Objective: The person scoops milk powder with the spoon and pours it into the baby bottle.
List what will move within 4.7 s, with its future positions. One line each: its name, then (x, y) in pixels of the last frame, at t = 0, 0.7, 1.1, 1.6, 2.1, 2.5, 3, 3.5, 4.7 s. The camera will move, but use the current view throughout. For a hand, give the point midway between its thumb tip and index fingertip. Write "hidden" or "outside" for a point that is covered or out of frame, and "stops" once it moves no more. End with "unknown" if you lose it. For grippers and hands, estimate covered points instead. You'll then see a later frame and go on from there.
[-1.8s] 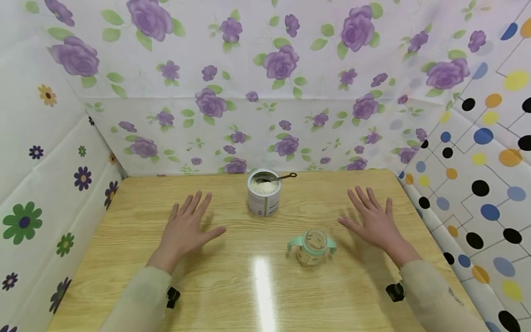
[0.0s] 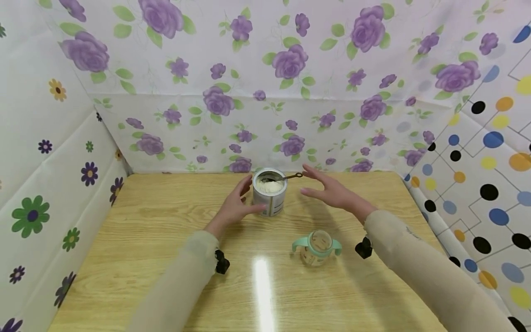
right hand: (299, 177) (293, 177) (290, 176) (287, 174) (280, 169) (282, 170) (281, 173) (280, 171) (289, 170)

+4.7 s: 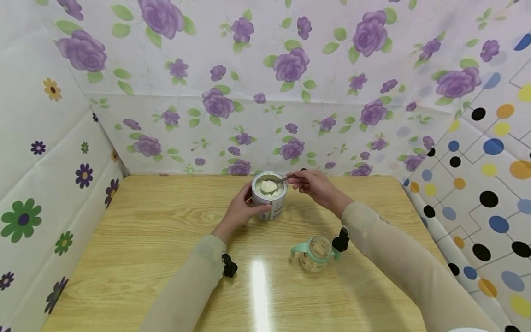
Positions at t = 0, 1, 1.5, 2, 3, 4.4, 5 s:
dark brown measuring spoon: (283, 180) (286, 181) (287, 179) (287, 178) (288, 182) (301, 174) (323, 186)
right hand: (288, 174) (294, 174) (294, 174) (293, 171) (294, 175) (309, 168) (331, 180)

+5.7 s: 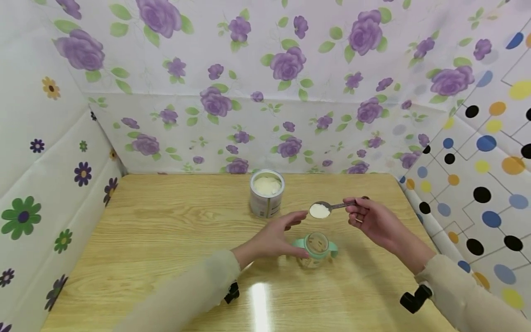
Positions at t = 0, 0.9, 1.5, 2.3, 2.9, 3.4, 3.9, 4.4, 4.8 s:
dark brown measuring spoon: (339, 206) (341, 228) (340, 233) (338, 235) (334, 234) (334, 242) (334, 243) (336, 235) (341, 227)
left hand: (305, 230) (314, 244) stops
right hand: (345, 198) (347, 221) (345, 226) (343, 227) (331, 229) (331, 241) (334, 240) (339, 229) (346, 220)

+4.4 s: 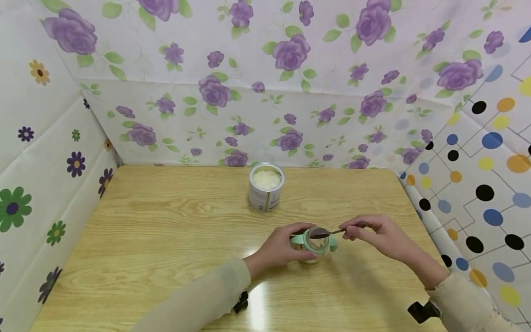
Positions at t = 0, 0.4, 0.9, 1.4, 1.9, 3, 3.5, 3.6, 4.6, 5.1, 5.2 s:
dark brown measuring spoon: (337, 231) (341, 224) (341, 210) (327, 182) (304, 170) (284, 169) (282, 174) stops
left hand: (313, 238) (313, 237) (310, 235) (292, 221) (260, 198) (254, 185) (258, 184) stops
right hand: (340, 226) (347, 217) (346, 204) (332, 178) (309, 164) (285, 163) (281, 168) (281, 169) (283, 173) (286, 171) (286, 170)

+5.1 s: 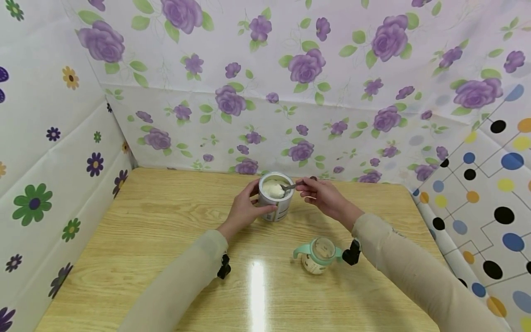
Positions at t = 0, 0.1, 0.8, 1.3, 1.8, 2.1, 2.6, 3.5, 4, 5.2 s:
dark brown measuring spoon: (290, 186) (291, 185) (293, 186) (293, 186) (294, 186) (293, 187) (297, 182) (320, 182) (340, 201) (349, 232)
left hand: (268, 192) (268, 192) (268, 192) (268, 192) (268, 192) (268, 192) (268, 191) (272, 187) (296, 212) (321, 248)
right hand: (297, 180) (297, 179) (300, 179) (300, 179) (300, 180) (300, 180) (303, 177) (327, 176) (349, 194) (356, 223)

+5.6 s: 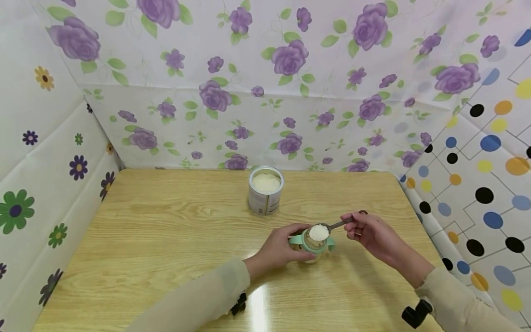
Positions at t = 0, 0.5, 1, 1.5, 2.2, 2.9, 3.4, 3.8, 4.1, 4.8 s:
dark brown measuring spoon: (338, 225) (336, 228) (333, 228) (329, 239) (330, 239) (333, 233) (337, 227) (338, 215) (329, 197) (297, 173)
left hand: (311, 239) (311, 239) (311, 239) (310, 239) (310, 239) (310, 239) (310, 240) (308, 238) (301, 232) (258, 193)
right hand: (343, 216) (339, 219) (335, 220) (329, 235) (330, 237) (334, 227) (341, 219) (343, 209) (334, 191) (302, 167)

